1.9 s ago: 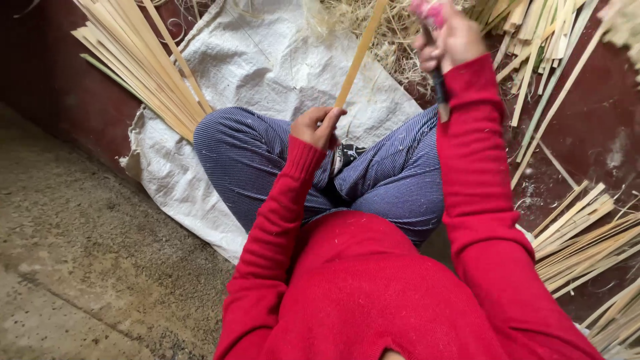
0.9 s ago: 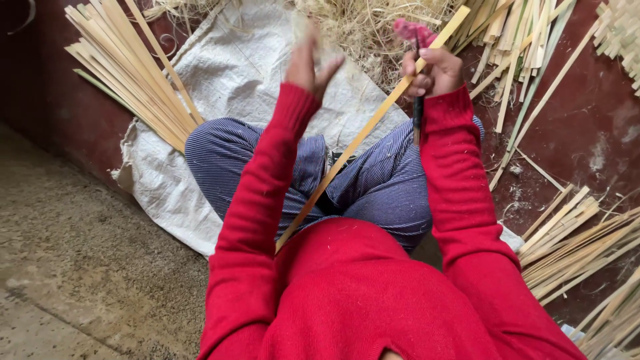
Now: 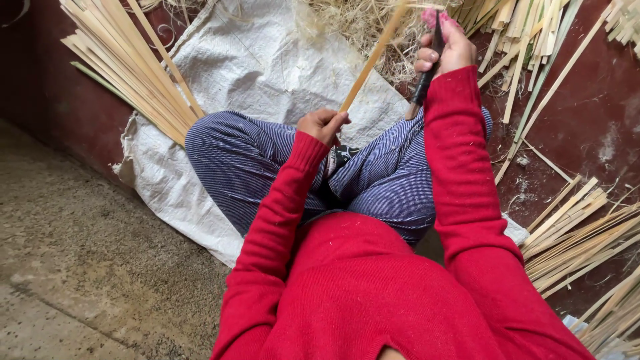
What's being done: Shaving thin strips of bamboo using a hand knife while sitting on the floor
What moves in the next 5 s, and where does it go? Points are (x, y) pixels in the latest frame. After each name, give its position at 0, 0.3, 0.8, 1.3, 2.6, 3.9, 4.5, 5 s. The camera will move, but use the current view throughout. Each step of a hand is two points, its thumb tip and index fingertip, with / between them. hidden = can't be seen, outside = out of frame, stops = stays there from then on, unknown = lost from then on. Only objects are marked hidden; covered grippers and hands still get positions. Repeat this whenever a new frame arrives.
thin bamboo strip: (345, 108) (343, 93) (355, 87) (348, 110) (416, 148) (438, 154) (429, 186) (368, 135)
black-handled knife: (427, 74) (411, 97) (402, 105) (407, 99) (472, 183) (461, 221) (511, 214) (461, 105)
left hand: (346, 114)/(350, 121) (344, 93)/(350, 100) (354, 89)/(358, 100) (347, 116)/(348, 130) (392, 161)/(386, 161) (412, 169)/(405, 171) (388, 201)/(379, 203) (333, 183)/(336, 188)
right hand: (443, 21)/(433, 20) (389, 60)/(383, 37) (373, 74)/(372, 70) (381, 64)/(379, 59) (471, 125)/(472, 119) (467, 175)/(466, 160) (523, 172)/(533, 167) (449, 55)/(445, 41)

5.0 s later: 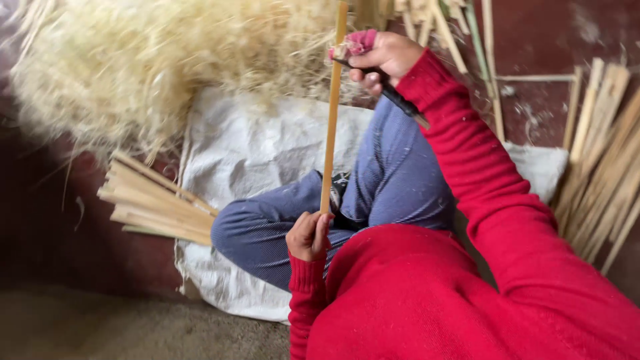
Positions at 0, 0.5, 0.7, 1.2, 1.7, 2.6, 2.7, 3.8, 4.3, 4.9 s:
thin bamboo strip: (329, 160) (281, 168) (274, 166) (285, 177) (295, 187) (302, 167) (310, 168) (285, 149) (287, 147) (296, 179)
black-handled knife: (387, 89) (340, 127) (322, 142) (315, 121) (328, 77) (329, 125) (333, 125) (328, 97) (321, 132) (344, 81)
left hand: (325, 216)/(332, 218) (290, 216)/(298, 217) (277, 180)/(284, 181) (289, 194)/(294, 193) (299, 228)/(307, 227) (293, 168)/(294, 178) (283, 140)/(264, 128) (291, 179)/(297, 178) (290, 159)/(289, 161) (291, 217)/(293, 216)

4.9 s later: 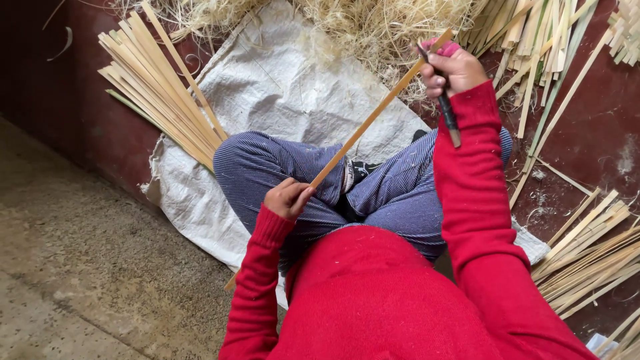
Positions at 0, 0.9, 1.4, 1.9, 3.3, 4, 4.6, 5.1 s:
thin bamboo strip: (338, 157) (358, 144) (344, 130) (350, 151) (345, 137) (340, 139) (341, 166) (341, 133)
black-handled knife: (442, 98) (442, 98) (382, 144) (419, 109) (385, 142) (382, 146) (406, 113) (378, 148)
left hand: (313, 188)/(314, 188) (331, 182)/(331, 189) (341, 142)/(338, 146) (327, 192)/(332, 193) (341, 149)/(343, 151) (336, 151)/(343, 155) (327, 197)/(334, 200) (335, 138)/(340, 141)
right hand: (425, 58)/(419, 48) (421, 52)/(406, 48) (348, 122)/(345, 110) (394, 75)/(389, 68) (353, 121)/(350, 111) (352, 125)/(337, 121) (378, 86)/(372, 79) (347, 123)/(345, 117)

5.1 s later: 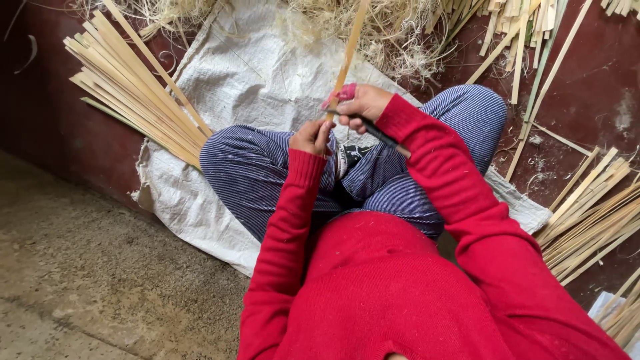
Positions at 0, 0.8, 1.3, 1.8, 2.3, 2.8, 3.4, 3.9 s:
thin bamboo strip: (330, 116) (325, 113) (337, 126) (327, 142) (339, 110) (337, 118) (325, 129) (333, 133)
black-handled knife: (370, 127) (392, 94) (390, 95) (392, 94) (393, 93) (396, 82) (413, 73) (406, 71)
left hand: (325, 122)/(330, 125) (323, 121)/(328, 123) (332, 135)/(335, 136) (325, 151)/(330, 154) (336, 118)/(338, 123) (334, 125)/(336, 130) (323, 137)/(329, 140) (330, 142)/(335, 145)
right hand: (335, 105)/(333, 99) (365, 67)/(352, 65) (357, 72)/(351, 66) unknown

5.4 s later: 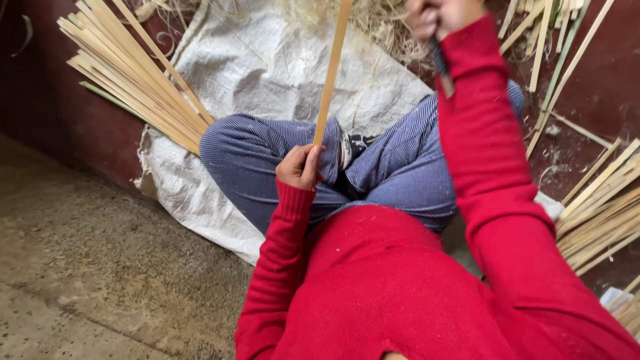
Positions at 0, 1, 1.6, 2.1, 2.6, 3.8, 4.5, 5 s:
thin bamboo strip: (320, 132) (365, 136) (369, 136) (365, 121) (335, 97) (321, 96) (334, 95) (334, 109)
black-handled knife: (437, 52) (426, 81) (424, 93) (419, 72) (414, 70) (413, 61) (387, 89) (415, 62)
left hand: (317, 149)/(322, 149) (312, 14)/outside (398, 31)/(390, 32) (362, 129)/(366, 130) (336, 102)/(337, 102) (323, 103)/(323, 101) (335, 100)/(340, 102) (332, 115)/(338, 118)
right hand: (398, 14)/(382, 10) (436, 13)/(416, 40) (444, 22)/(361, 41) outside/(394, 46) (386, 23)/(377, 11) (389, 15)/(380, 7) (352, 56)/(349, 59) (377, 27)/(367, 21)

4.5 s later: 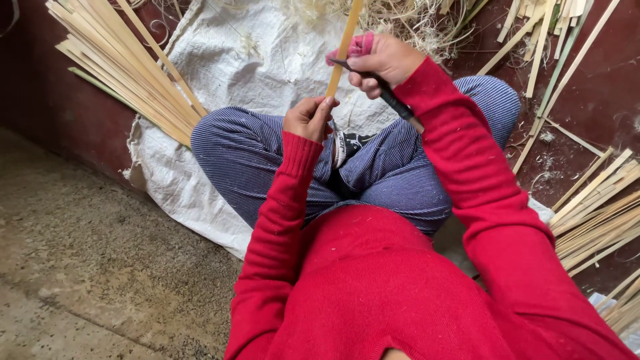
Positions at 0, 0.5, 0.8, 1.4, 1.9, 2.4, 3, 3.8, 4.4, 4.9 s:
thin bamboo strip: (331, 94) (330, 108) (331, 111) (328, 107) (313, 136) (323, 117) (319, 110) (264, 76) (303, 105) (334, 107)
black-handled knife: (384, 91) (413, 65) (413, 66) (401, 75) (473, 31) (404, 78) (412, 85) (432, 53) (399, 78) (406, 74)
left hand: (331, 99)/(337, 102) (328, 114)/(334, 118) (329, 117)/(334, 122) (328, 114)/(328, 115) (318, 134)/(317, 137) (326, 118)/(325, 120) (321, 117)/(322, 119) (268, 93)/(280, 100) (332, 91)/(327, 92) (358, 107)/(337, 85)
right hand: (350, 56)/(347, 58) (376, 28)/(366, 21) (379, 25)/(370, 24) (371, 33)/(359, 23) (402, 6)/(408, 5) (371, 40)/(366, 33) (381, 32)/(370, 33) outside (378, 28)/(362, 29) (392, 7)/(393, 17)

